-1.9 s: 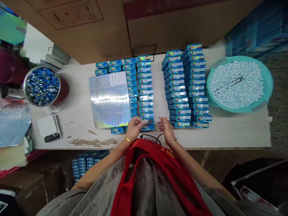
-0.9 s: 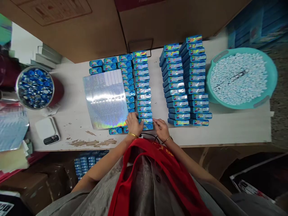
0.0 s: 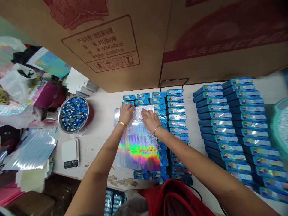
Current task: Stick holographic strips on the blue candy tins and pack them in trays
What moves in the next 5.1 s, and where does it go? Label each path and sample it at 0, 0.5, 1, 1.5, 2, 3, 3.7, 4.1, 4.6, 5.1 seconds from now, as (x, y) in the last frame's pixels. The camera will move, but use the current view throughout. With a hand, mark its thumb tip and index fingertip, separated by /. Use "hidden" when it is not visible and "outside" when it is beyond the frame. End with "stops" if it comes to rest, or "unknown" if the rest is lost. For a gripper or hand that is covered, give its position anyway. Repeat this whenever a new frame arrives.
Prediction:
row of blue candy tins: (179, 132) (179, 132) (179, 132) (179, 132) (179, 132) (176, 135) (182, 131) (193, 130) (196, 134) (197, 134)
holographic strip: hidden (140, 139) (199, 204) (204, 200) (194, 182) (186, 179) hidden hidden hidden hidden
left hand: (133, 110)/(136, 109) (138, 140)/(134, 143) (194, 208)/(181, 203) (196, 195)/(192, 198) (187, 181)/(186, 182) (183, 181)/(189, 155) (193, 181)/(199, 155) (210, 186)/(215, 157) (181, 154)/(182, 137) (131, 113)/(130, 111)
right hand: (143, 120)/(140, 113) (150, 124)/(147, 118) (222, 202)/(208, 195) (218, 206)/(213, 203) (204, 183)/(200, 182) (167, 104)/(169, 93) (175, 104)/(173, 95) (185, 104)/(184, 95) (185, 106)/(185, 95) (138, 113)/(136, 105)

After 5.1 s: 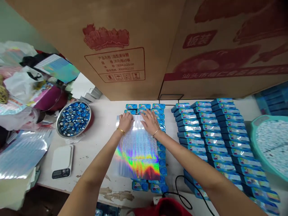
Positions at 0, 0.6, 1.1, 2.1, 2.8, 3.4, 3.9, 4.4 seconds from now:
holographic sticker sheet: (138, 147) (143, 152) (149, 155) (148, 156) (148, 156) (148, 156) (148, 155) (149, 154)
holographic strip: hidden hidden hidden (150, 121) (162, 105) stops
left hand: (133, 120)/(132, 119) (138, 118)/(136, 120) (144, 122)/(146, 121) (148, 117)/(143, 119) (157, 104)/(158, 105) (152, 105)/(152, 103) (140, 123)/(141, 123) (139, 129)/(142, 124)
right hand: (141, 121)/(139, 114) (141, 118)/(142, 121) (147, 120)/(148, 124) (155, 120)/(154, 125) (167, 103)/(169, 108) (167, 109)/(164, 106) (144, 124)/(144, 126) (144, 124)/(144, 126)

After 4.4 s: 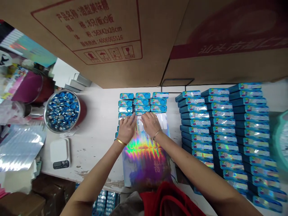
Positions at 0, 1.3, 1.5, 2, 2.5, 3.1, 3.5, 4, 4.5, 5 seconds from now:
holographic strip: hidden hidden hidden hidden hidden hidden (138, 129) (163, 107) stops
left hand: (135, 124)/(139, 117) (157, 100)/(156, 102) (155, 100)/(155, 102) (152, 101)/(148, 97) (129, 120)/(133, 116) (133, 130)/(134, 131) (133, 125)/(130, 128) (156, 106)/(155, 107) (157, 106)/(156, 107) (157, 107)/(152, 102)
right hand: (140, 118)/(141, 120) (169, 100)/(169, 105) (167, 99)/(168, 105) (169, 108)/(165, 103) (135, 121)/(134, 119) (138, 119)/(135, 119) (146, 126)/(144, 129) (168, 104)/(171, 109) (168, 101)/(171, 108) (168, 106)/(168, 105)

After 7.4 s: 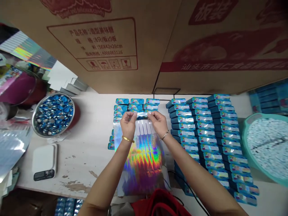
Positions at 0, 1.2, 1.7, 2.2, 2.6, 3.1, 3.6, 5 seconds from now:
holographic sticker sheet: (140, 157) (140, 157) (140, 157) (140, 157) (140, 165) (139, 171) (133, 172) (136, 171)
holographic strip: (142, 115) (155, 138) (157, 118) (153, 120) stops
holographic strip: hidden hidden hidden hidden hidden (110, 141) (106, 141) (91, 167)
left hand: (137, 113)/(134, 115) (149, 136)/(148, 139) (151, 117)/(150, 118) (151, 118)/(143, 113) (118, 135)/(115, 130) (105, 143)/(106, 144) (101, 149)/(105, 147) (83, 172)/(69, 162)
right hand: (148, 112)/(150, 119) (164, 142)/(163, 145) (163, 118)/(163, 123) (161, 124)/(157, 120) (157, 139)/(156, 129) (112, 144)/(112, 142) (105, 143)/(107, 146) (105, 142)/(107, 144)

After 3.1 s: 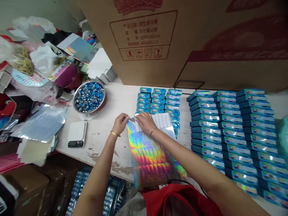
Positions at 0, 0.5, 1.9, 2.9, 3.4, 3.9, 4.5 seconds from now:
holographic sticker sheet: (155, 149) (149, 149) (152, 150) (152, 137) stops
holographic strip: (131, 119) (127, 120) (118, 133) (176, 111) (173, 111) stops
holographic strip: hidden hidden hidden hidden hidden (181, 104) (179, 114)
left hand: (130, 117)/(129, 119) (125, 123)/(128, 122) (114, 133)/(106, 121) (172, 108)/(168, 94) (171, 108)/(163, 94) (178, 106)/(175, 108) (172, 113)/(171, 115)
right hand: (136, 119)/(135, 119) (128, 119)/(129, 123) (128, 119)/(128, 122) (187, 109)/(185, 116) (181, 113)/(180, 109) (194, 113)/(185, 111) (185, 116)/(182, 119)

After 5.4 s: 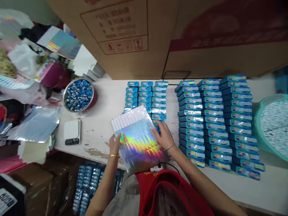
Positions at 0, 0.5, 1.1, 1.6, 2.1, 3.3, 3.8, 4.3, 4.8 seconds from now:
holographic sticker sheet: (139, 138) (128, 180) (123, 209) (130, 163) (133, 124) (130, 117) stops
holographic strip: hidden hidden hidden hidden hidden (157, 113) (165, 114) (162, 114) hidden
left hand: (120, 133)/(116, 134) (103, 167)/(108, 161) (84, 172)/(85, 168) (128, 142)/(125, 145) (136, 103)/(135, 98) (153, 110)/(149, 113) (159, 113)/(159, 115) (158, 113)/(153, 110) (139, 100)/(141, 97)
right hand: (154, 129)/(154, 121) (111, 176)/(103, 142) (126, 188)/(143, 180) (135, 140)/(141, 141) (142, 100)/(147, 104) (177, 106)/(162, 112) (172, 115)/(171, 118) (169, 116)/(167, 114) (151, 108)/(147, 103)

